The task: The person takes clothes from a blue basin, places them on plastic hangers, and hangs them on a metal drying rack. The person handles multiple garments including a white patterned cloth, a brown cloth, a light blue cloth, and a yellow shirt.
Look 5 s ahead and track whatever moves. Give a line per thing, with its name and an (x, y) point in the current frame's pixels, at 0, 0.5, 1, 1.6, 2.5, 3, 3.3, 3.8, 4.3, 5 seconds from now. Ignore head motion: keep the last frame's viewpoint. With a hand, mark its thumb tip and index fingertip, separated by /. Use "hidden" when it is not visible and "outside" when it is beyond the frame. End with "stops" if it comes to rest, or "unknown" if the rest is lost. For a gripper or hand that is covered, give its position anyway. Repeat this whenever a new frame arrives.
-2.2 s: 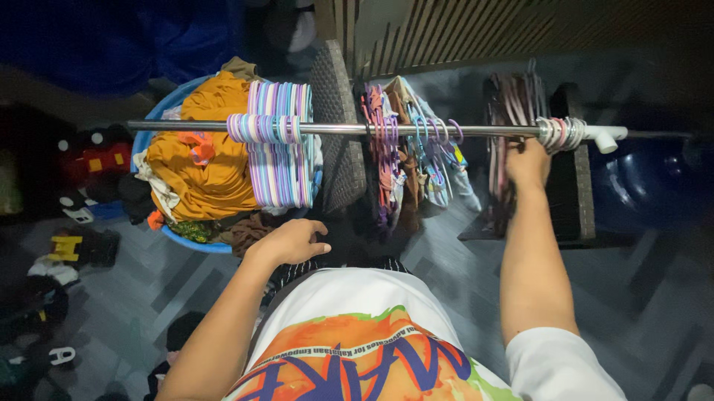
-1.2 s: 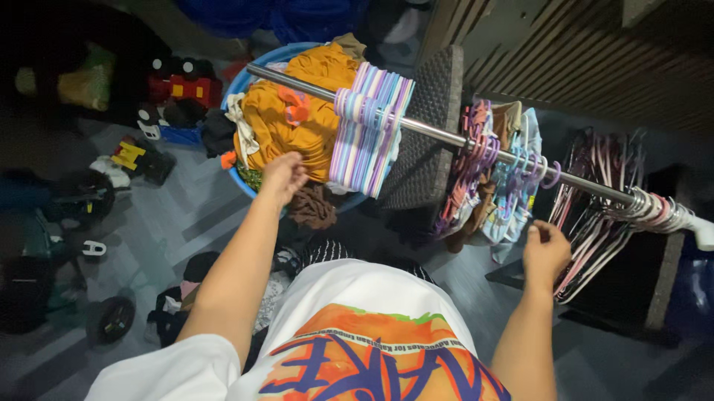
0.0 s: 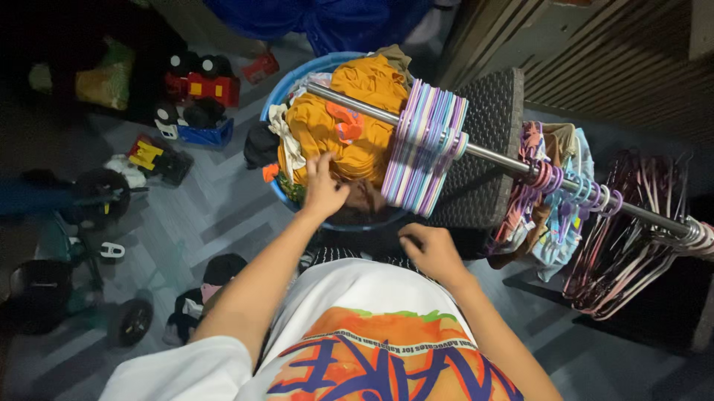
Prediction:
mustard yellow shirt: (348, 125) (363, 134) (369, 151) (361, 175) (340, 184) (293, 158) (268, 167) (257, 188) (351, 180) (362, 175)
small bunch of purple plastic hangers: (402, 140) (402, 140) (402, 140) (402, 140) (388, 132) (388, 147) (397, 153) (398, 162) (406, 170) (412, 177)
small orange sock: (346, 123) (346, 123) (364, 172) hidden hidden hidden hidden hidden hidden hidden
left hand: (346, 185)/(336, 154) (355, 165)/(350, 160) (366, 233)/(369, 229) (311, 155)/(311, 148) (292, 177)/(316, 170) (190, 139)/(217, 78) (175, 172)/(197, 120) (134, 174)/(148, 121) (288, 159)/(307, 127) (327, 168)/(346, 143)
right hand: (405, 242)/(403, 234) (381, 250)/(375, 218) (386, 201)/(378, 186) (376, 250)/(371, 253) (396, 189)/(397, 173) (394, 200)/(406, 175) (399, 190)/(405, 177) (407, 189)/(415, 194) (413, 198)/(424, 202) (400, 204)/(413, 203)

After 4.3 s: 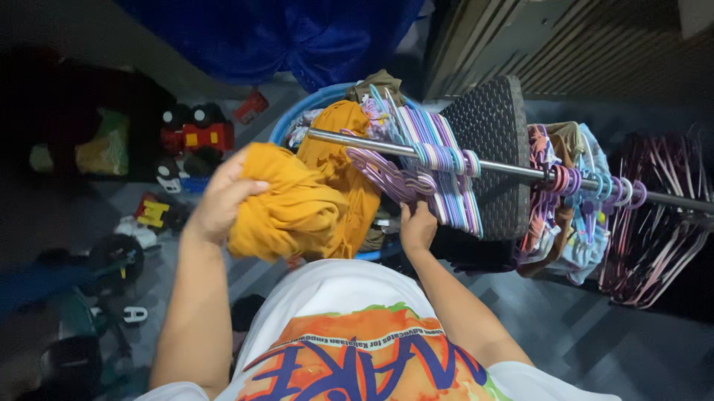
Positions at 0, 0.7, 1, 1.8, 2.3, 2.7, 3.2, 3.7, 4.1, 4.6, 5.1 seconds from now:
mustard yellow shirt: (301, 200) (324, 196) (324, 197) (327, 197) (322, 198) (294, 183) (294, 181) (280, 207) (317, 183) (336, 198) (350, 209)
small bunch of purple plastic hangers: (388, 178) (389, 185) (387, 179) (426, 181) (426, 175) (425, 172) (418, 164) (392, 165) stops
large bunch of pastel plastic hangers: (444, 169) (444, 169) (444, 169) (460, 167) (460, 167) (459, 164) (452, 162) (421, 169) stops
left hand: (262, 186)/(277, 154) (307, 188)/(323, 162) (307, 188)/(321, 162) (295, 192)/(298, 188) (276, 202)/(297, 202) (239, 178)/(257, 180) (248, 179)/(253, 183) (252, 197)/(281, 186) (311, 181)/(340, 177) (334, 206)/(321, 181) (288, 219)/(297, 191)
right hand: (404, 204)/(416, 207) (389, 212)/(402, 210) (386, 194)/(398, 186) (429, 189)/(454, 194) (434, 189)/(452, 193) (434, 188)/(452, 192) (423, 189)/(447, 190) (384, 221)/(400, 216) (346, 236)/(351, 193) (396, 189)/(378, 182) (409, 176)/(376, 175)

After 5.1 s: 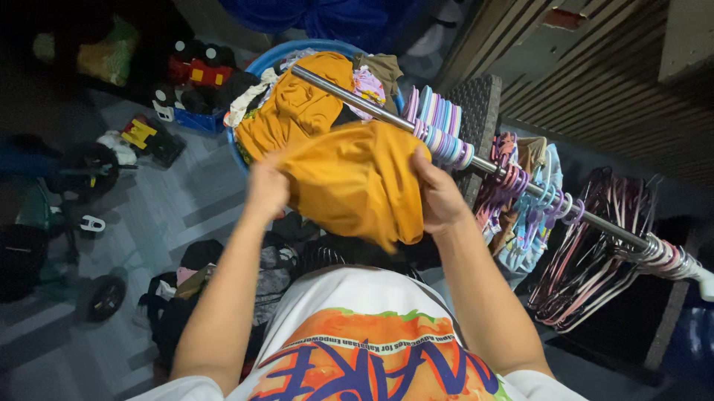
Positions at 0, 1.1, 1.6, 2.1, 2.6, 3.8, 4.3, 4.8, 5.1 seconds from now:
mustard yellow shirt: (346, 178) (318, 197) (295, 165) (283, 185) (329, 193) (250, 223) (260, 206) (324, 204) (338, 209)
left hand: (277, 177)/(293, 150) (273, 203)/(320, 192) (200, 124)/(251, 114) (147, 135)/(178, 122) (327, 197)/(317, 177) (153, 195)/(182, 189) (160, 158)/(204, 156) (265, 157)/(310, 171) (291, 138)/(325, 156)
right hand: (417, 154)/(383, 147) (389, 125)/(374, 140) (360, 187)/(358, 180) (407, 169)/(399, 170) (366, 187)/(354, 192) (351, 272)/(358, 253) (362, 234)/(360, 220) (410, 168)/(413, 156) (371, 210)/(354, 211)

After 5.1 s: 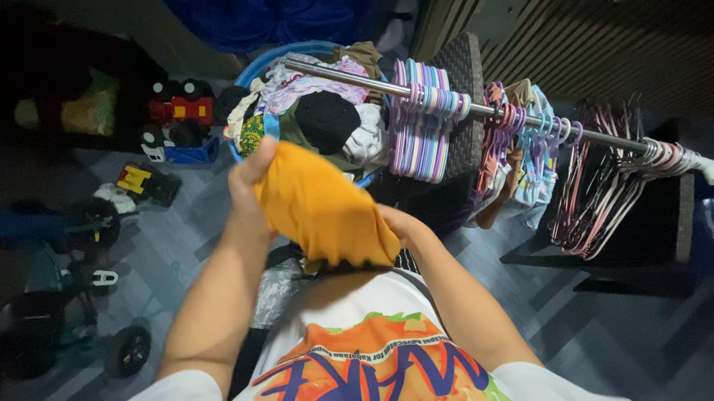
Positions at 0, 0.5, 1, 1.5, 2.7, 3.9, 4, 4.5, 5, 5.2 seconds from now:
mustard yellow shirt: (326, 209) (357, 199) (349, 195) (323, 213) (321, 148) (324, 184) (326, 186) (323, 184) (303, 194) (300, 192)
left hand: (265, 146)/(301, 158) (339, 219)/(329, 176) (324, 195)/(339, 188) (301, 182)/(319, 167) (266, 94)/(272, 75) (300, 127)/(323, 139) (315, 164)/(326, 159) (337, 179)/(334, 151) (299, 174)/(332, 157) (269, 170)/(304, 149)
right hand: (360, 207)/(345, 211) (369, 172)/(369, 185) (378, 149)/(377, 148) (347, 222)/(335, 184) (325, 215)/(333, 214) (357, 183)/(345, 167) (371, 166)/(361, 160) (373, 91)/(364, 90) (353, 203)/(343, 170) (356, 196)/(348, 184)

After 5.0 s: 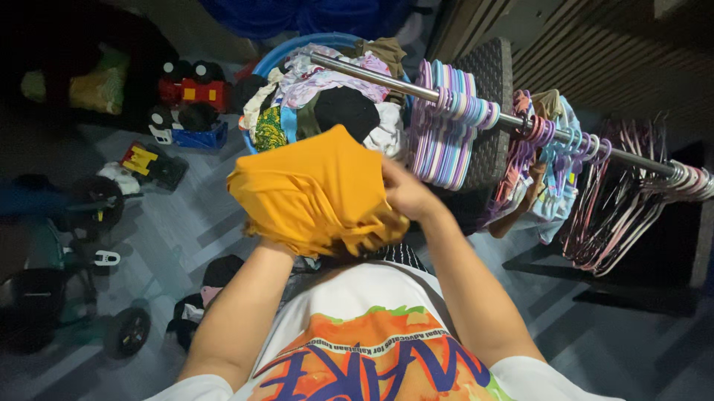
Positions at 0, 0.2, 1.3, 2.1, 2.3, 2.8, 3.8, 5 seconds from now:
mustard yellow shirt: (318, 192) (314, 188) (364, 181) (387, 207) (400, 206) (449, 228) (441, 231) (442, 233)
left hand: (318, 173)/(350, 155) (287, 166)/(321, 146) (347, 149)/(375, 149) (382, 190)/(389, 174) (387, 196)/(396, 197) (408, 222)/(420, 201) (437, 250)/(437, 235) (438, 253)/(437, 237)
right hand: (367, 202)/(358, 168) (369, 194)/(361, 181) (390, 189)/(385, 163) (398, 203)/(401, 187) (427, 216)/(428, 197) (486, 258)/(469, 244) (559, 193)/(561, 199) (544, 182)/(545, 183)

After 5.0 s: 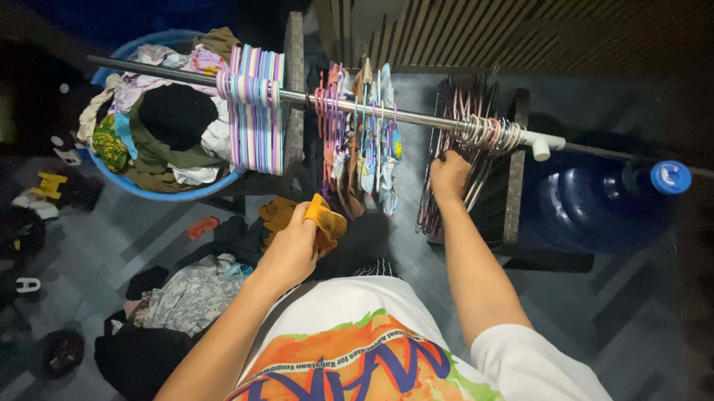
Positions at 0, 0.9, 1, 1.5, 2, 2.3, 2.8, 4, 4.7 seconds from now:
mustard yellow shirt: (316, 223) (253, 196) (245, 196) (247, 199) (246, 203) (266, 200) (252, 202) (257, 212) (266, 220)
thin dark wire hanger: hidden (412, 214) (414, 213) (445, 208) (282, 196) (320, 172) (334, 191) (250, 188) (273, 179)
left hand: (313, 243)/(312, 227) (233, 219)/(237, 197) (225, 217)/(229, 194) (234, 220)/(236, 195) (237, 205)/(241, 183) (209, 218)/(219, 205) (236, 214)/(244, 189) (195, 180)/(200, 182) (238, 234)/(239, 220)
right hand: (440, 157)/(442, 158) (422, 231)/(420, 221) (432, 231)/(428, 224) (443, 231)/(428, 209) (276, 191)/(274, 173) (321, 181)/(309, 171) (336, 162)/(322, 129) (261, 190)/(260, 197) (293, 176)/(276, 164)

